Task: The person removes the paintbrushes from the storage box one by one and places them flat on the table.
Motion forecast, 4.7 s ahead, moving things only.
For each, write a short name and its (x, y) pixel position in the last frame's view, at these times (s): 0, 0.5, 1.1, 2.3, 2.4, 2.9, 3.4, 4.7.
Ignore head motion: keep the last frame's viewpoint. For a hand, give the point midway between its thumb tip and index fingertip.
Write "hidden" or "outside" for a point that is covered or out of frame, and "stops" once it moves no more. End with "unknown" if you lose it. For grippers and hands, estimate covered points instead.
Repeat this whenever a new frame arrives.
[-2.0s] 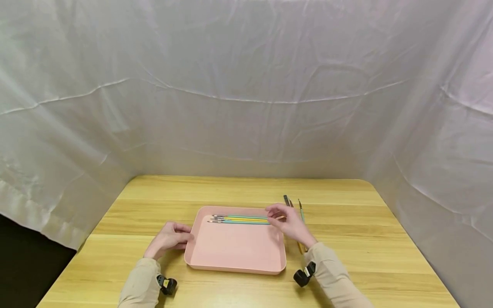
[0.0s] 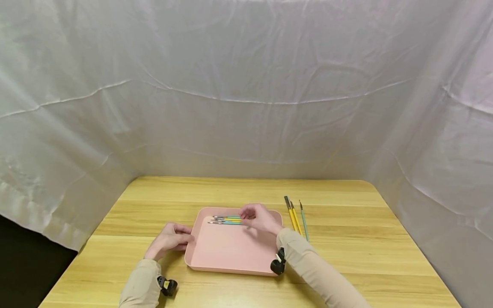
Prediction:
right hand: (242, 220) (244, 223) (244, 223) (248, 223) (248, 224) (250, 229) (251, 230) (247, 227)

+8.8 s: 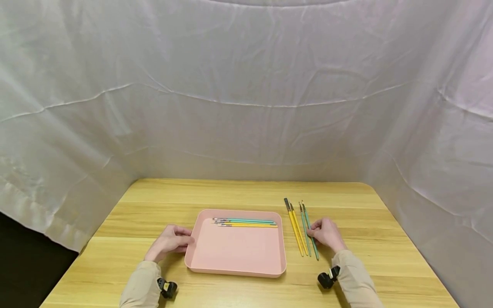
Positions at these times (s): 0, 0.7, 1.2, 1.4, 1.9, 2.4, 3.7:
right hand: (311, 231) (309, 227) (278, 215) (269, 214) (259, 213) (254, 214) (245, 223)

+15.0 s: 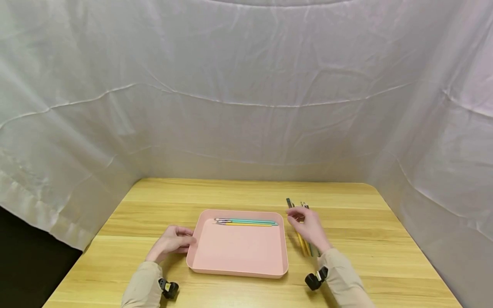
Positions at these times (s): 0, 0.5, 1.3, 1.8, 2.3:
right hand: (289, 215) (263, 216) (251, 220) (249, 224) (248, 226)

